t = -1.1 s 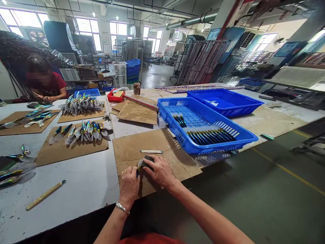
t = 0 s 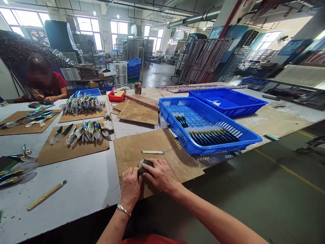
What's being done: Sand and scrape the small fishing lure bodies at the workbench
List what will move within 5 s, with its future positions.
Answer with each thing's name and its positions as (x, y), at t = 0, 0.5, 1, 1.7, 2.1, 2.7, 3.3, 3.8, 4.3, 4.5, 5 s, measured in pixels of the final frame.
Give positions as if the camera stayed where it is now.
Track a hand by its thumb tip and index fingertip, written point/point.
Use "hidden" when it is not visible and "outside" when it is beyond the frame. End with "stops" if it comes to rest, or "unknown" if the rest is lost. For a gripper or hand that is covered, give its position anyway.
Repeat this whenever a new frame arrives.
dark sanding sponge block: (147, 166) (148, 165) (171, 147) (178, 153) stops
flat wooden-handled scraper knife: (153, 152) (153, 152) (153, 152) (152, 147) (164, 171) (161, 169) (158, 175) (160, 176) (161, 174) (160, 176) (159, 176)
right hand: (145, 168)/(143, 161) (145, 171)/(144, 162) (158, 152)/(157, 147) (155, 152)/(151, 149) (160, 171)/(155, 164) (156, 169)/(155, 172) (150, 172)/(148, 172) stops

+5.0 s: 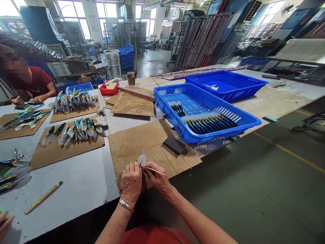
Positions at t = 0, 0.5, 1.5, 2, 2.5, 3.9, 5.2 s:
dark sanding sponge block: (174, 145) (174, 145) (174, 145) (174, 145) (174, 145) (143, 157) (140, 163)
flat wooden-handled scraper knife: (154, 171) (155, 170) (155, 172) (155, 172) (151, 147) stops
blue-gold fishing lure with clear lip: (140, 165) (140, 165) (139, 165) (139, 165) (136, 164) (134, 166) (134, 169)
right hand: (146, 168)/(143, 169) (146, 167)/(144, 167) (146, 170)/(143, 170) (145, 171)/(142, 171) (158, 144)/(160, 148) (139, 160)/(139, 153) (140, 163)/(140, 155)

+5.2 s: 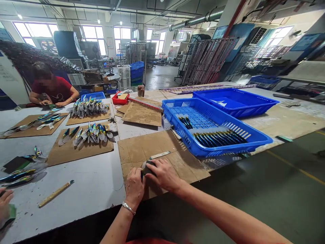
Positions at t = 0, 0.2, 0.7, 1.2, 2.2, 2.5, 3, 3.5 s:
dark sanding sponge block: (149, 168) (163, 158) (169, 168) (161, 169) (153, 165) (161, 169) (153, 166) (169, 153)
blue-gold fishing lure with clear lip: (142, 174) (142, 173) (145, 172) (142, 173) (139, 172) (142, 174) (139, 174) (140, 165)
left hand: (142, 174)/(143, 173) (142, 175)/(143, 172) (145, 175)/(147, 171) (144, 175)/(145, 172) (141, 176)/(140, 174) (143, 176)/(141, 175) (141, 176)/(140, 175) (143, 167)/(142, 163)
right hand: (148, 169)/(148, 161) (159, 162)/(158, 155) (165, 173)/(163, 162) (159, 177)/(156, 167) (151, 172)/(149, 163) (155, 176)/(153, 166) (149, 171)/(148, 163) (166, 153)/(169, 145)

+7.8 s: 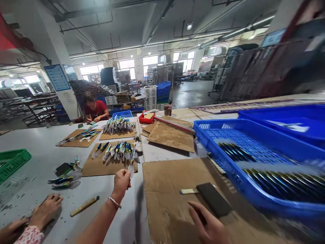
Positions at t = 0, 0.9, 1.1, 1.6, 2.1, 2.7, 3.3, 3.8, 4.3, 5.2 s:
dark sanding sponge block: (214, 199) (207, 188) (218, 185) (238, 198) stops
flat wooden-handled scraper knife: (192, 191) (192, 191) (192, 191) (192, 187) (217, 225) (204, 222) (209, 226) (207, 224) stops
blue-gold fishing lure with clear lip: (132, 160) (161, 199) (165, 203) (163, 203) (166, 209) (165, 208) (173, 208) stops
left hand: (133, 169)/(131, 174) (169, 197)/(164, 200) (170, 199)/(167, 204) (168, 201)/(168, 208) (172, 207)/(173, 219) (173, 210)/(171, 220) (179, 212)/(176, 221) (179, 215)/(176, 223) stops
right hand: (186, 205)/(183, 201) (207, 198)/(205, 184) (218, 195)/(215, 180) (195, 187)/(193, 187) (204, 216)/(200, 214) (188, 225)/(187, 224) (192, 232)/(185, 231) (192, 232)/(187, 236) (193, 233)/(188, 237) (192, 233)/(189, 239)

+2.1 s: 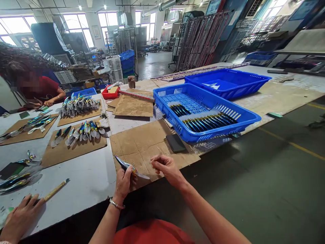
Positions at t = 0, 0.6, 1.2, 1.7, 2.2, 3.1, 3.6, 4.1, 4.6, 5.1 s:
flat wooden-handled scraper knife: (158, 163) (152, 166) (156, 166) (155, 166) (154, 165) (155, 166) (154, 167) (159, 170) stops
left hand: (133, 165)/(134, 173) (133, 167)/(133, 175) (138, 167)/(137, 173) (138, 169)/(137, 174) stops
right hand: (152, 162)/(152, 161) (143, 172)/(143, 172) (146, 175)/(142, 177) (146, 175)/(144, 179) stops

